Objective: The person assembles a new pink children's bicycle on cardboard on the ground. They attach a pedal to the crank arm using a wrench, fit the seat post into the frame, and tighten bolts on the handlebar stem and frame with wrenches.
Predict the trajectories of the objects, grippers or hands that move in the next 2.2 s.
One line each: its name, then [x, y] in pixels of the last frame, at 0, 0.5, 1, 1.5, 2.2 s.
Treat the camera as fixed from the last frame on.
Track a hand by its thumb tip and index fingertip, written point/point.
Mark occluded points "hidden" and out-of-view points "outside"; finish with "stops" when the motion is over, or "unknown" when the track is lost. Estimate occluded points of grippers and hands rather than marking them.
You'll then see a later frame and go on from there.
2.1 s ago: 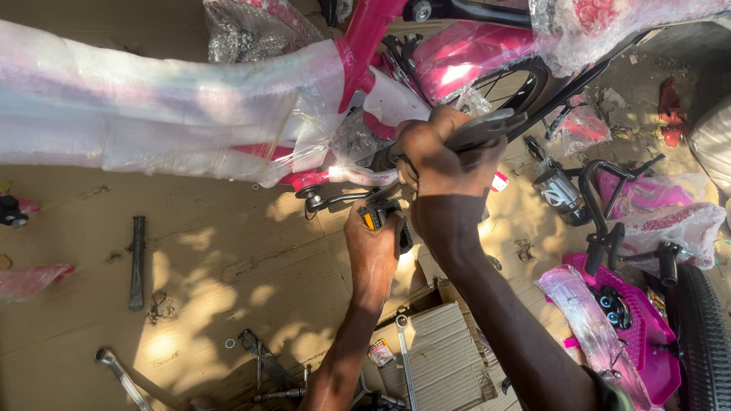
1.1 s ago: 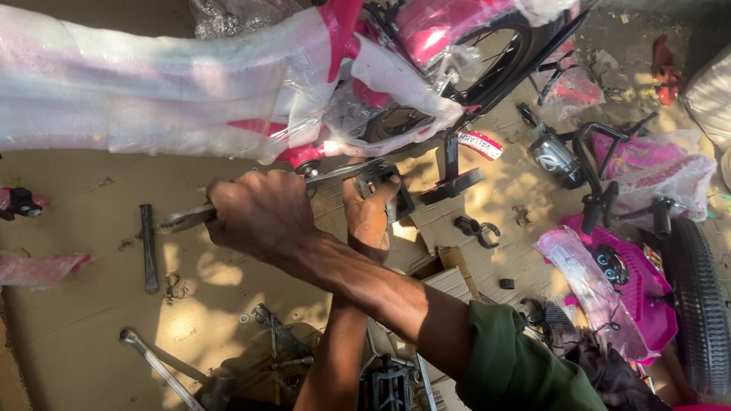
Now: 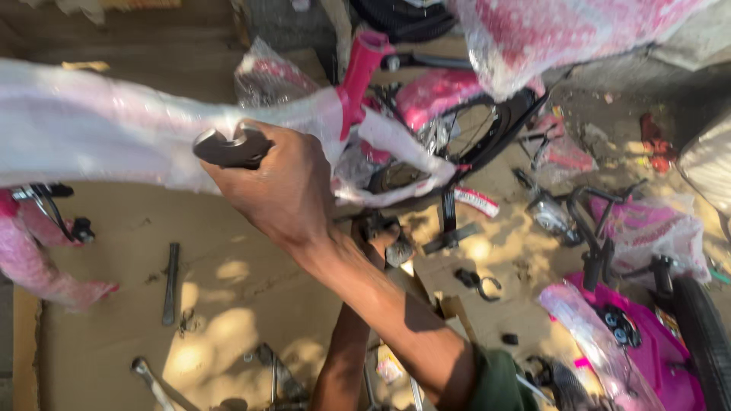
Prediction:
flat steel pedal wrench: [246, 154] [380, 279] [376, 331] stops
pink children's bicycle frame in wrapping: [291, 123] [291, 123] [275, 139] [262, 151] [267, 150]
pink star-patterned saddle in bubble wrap: [651, 237] [651, 237] [651, 237] [652, 233] [668, 221]
left hand: [386, 221]/[380, 215] [373, 224]/[369, 228] unknown
right hand: [206, 160]/[229, 164] [358, 311]/[375, 294] [435, 282]/[435, 277] [644, 254]/[687, 265] [658, 267]/[696, 256]

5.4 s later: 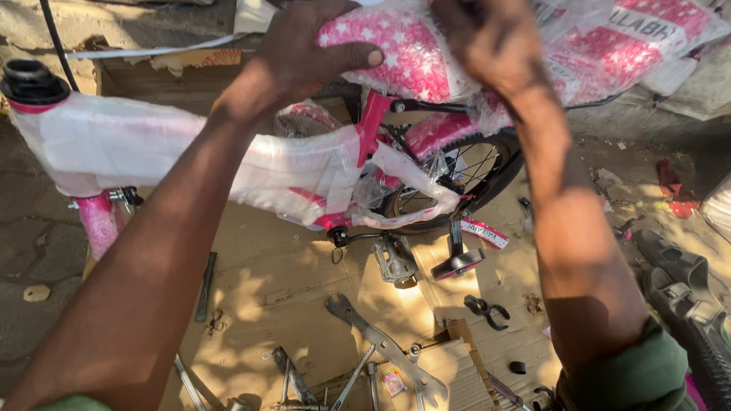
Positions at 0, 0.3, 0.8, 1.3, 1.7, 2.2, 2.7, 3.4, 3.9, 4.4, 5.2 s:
flat steel pedal wrench: [383, 345] [383, 345] [383, 345] [378, 333] [383, 313] stops
pink children's bicycle frame in wrapping: [297, 171] [303, 174] [314, 196] [325, 212] [322, 212] [272, 168] [275, 170] [304, 186] [305, 181] stops
pink star-patterned saddle in bubble wrap: [400, 51] [414, 75] hidden hidden hidden [416, 92] [395, 64] [398, 60] [400, 61] [406, 70] [406, 61]
chrome offset ring spanner: hidden hidden hidden hidden hidden [460, 332] [407, 313] [441, 228] [375, 190] [398, 168] [398, 175]
left hand: [378, 61]/[365, 24] [371, 107]/[351, 67] outside/[320, 396] outside outside [379, 96]/[380, 99] [381, 94]/[380, 102] [395, 103]/[393, 79] [396, 108]/[393, 90] [404, 100]/[398, 87] [402, 102]/[398, 94]

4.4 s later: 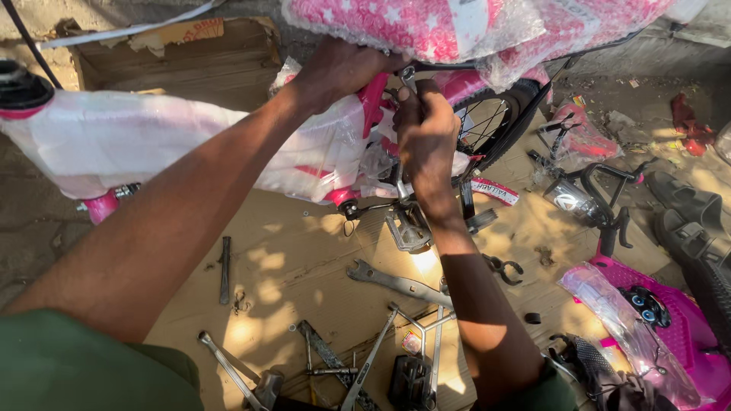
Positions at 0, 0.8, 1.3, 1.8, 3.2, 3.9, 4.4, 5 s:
pink star-patterned saddle in bubble wrap: [405, 25] [405, 15] [404, 15] [404, 16] [408, 17] [419, 36] [427, 38] [401, 13]
chrome offset ring spanner: [404, 135] [406, 143] [401, 92] [409, 141] [403, 98] [399, 128] [405, 126] [384, 145]
left hand: [406, 60]/[398, 46] [404, 62]/[398, 54] [404, 63]/[394, 63] [399, 70]/[396, 71] [403, 61]/[390, 65] [402, 58]/[384, 65] [396, 61]/[375, 75] [401, 61]/[388, 60]
right hand: [406, 90]/[406, 108] [409, 88]/[400, 105] [410, 79]/[396, 80] [407, 90]/[397, 105] [410, 77]/[398, 84] [409, 83]/[393, 95] [413, 86]/[395, 107] [411, 90]/[392, 103]

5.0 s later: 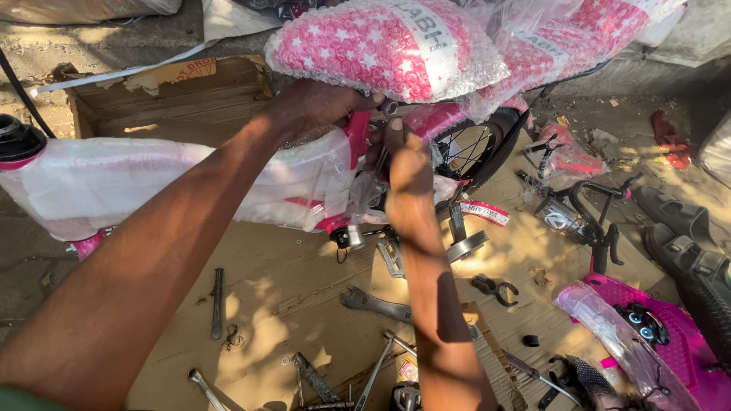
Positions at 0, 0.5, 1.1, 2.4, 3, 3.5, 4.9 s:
pink star-patterned saddle in bubble wrap: [383, 51] [368, 50] [380, 50] [387, 54] [386, 50] [390, 50] hidden
chrome offset ring spanner: [372, 174] [302, 161] [404, 164] [387, 131] [400, 178] [396, 129] [376, 183]
left hand: [384, 94]/[373, 93] [372, 100]/[367, 110] [382, 99]/[372, 95] [383, 96]/[379, 90] [385, 96]/[379, 87] [387, 96]/[378, 94] [377, 92]/[365, 113]
right hand: [396, 121]/[379, 133] [381, 124]/[364, 124] [403, 123]/[394, 145] [400, 118]/[379, 126] [408, 128]/[392, 159] [401, 119]/[389, 125] [410, 116]/[389, 133]

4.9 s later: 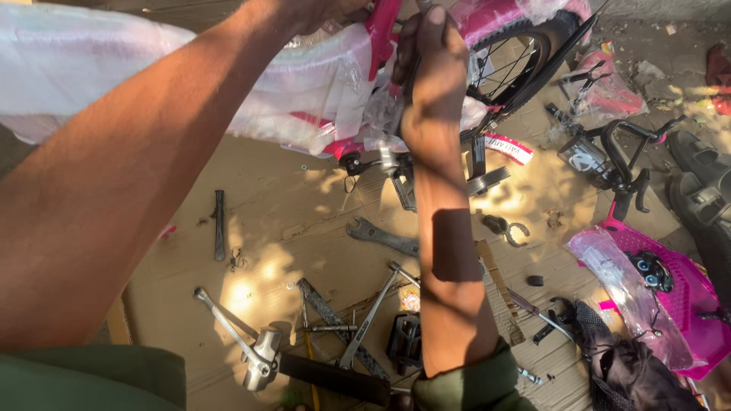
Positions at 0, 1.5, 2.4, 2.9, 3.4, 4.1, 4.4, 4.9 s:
chrome offset ring spanner: [395, 103] [414, 38] [332, 81] [380, 86] [407, 87] [401, 99] [422, 95] [414, 29]
left hand: outside/[388, 12] outside outside/[402, 7] outside outside outside outside outside
right hand: [446, 16]/[417, 38] [439, 14]/[409, 36] [422, 29]/[405, 27] [435, 24]/[404, 34] [440, 19]/[412, 44] [446, 36]/[419, 56] [450, 33]/[421, 58] [420, 31]/[401, 35]

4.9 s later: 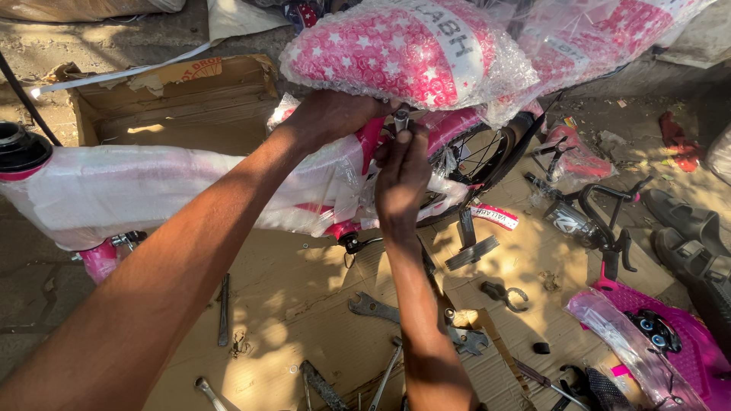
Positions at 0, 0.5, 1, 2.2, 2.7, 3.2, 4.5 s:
pink children's bicycle frame in wrapping: [308, 192] [312, 190] [307, 188] [285, 193] stops
chrome offset ring spanner: [397, 131] [372, 223] [326, 305] [375, 176] [348, 199] [398, 179] [399, 137]
left hand: [400, 99]/[386, 103] [404, 102]/[394, 99] [399, 101]/[397, 95] [62, 103]/[47, 108] [37, 136]/[40, 126] [29, 144]/[40, 132] [40, 160]/[45, 148]
right hand: [402, 134]/[387, 135] [366, 173]/[358, 189] [318, 308]/[326, 315] [404, 124]/[390, 136] [425, 140]/[404, 151] [418, 130]/[401, 149] [409, 138]/[387, 143]

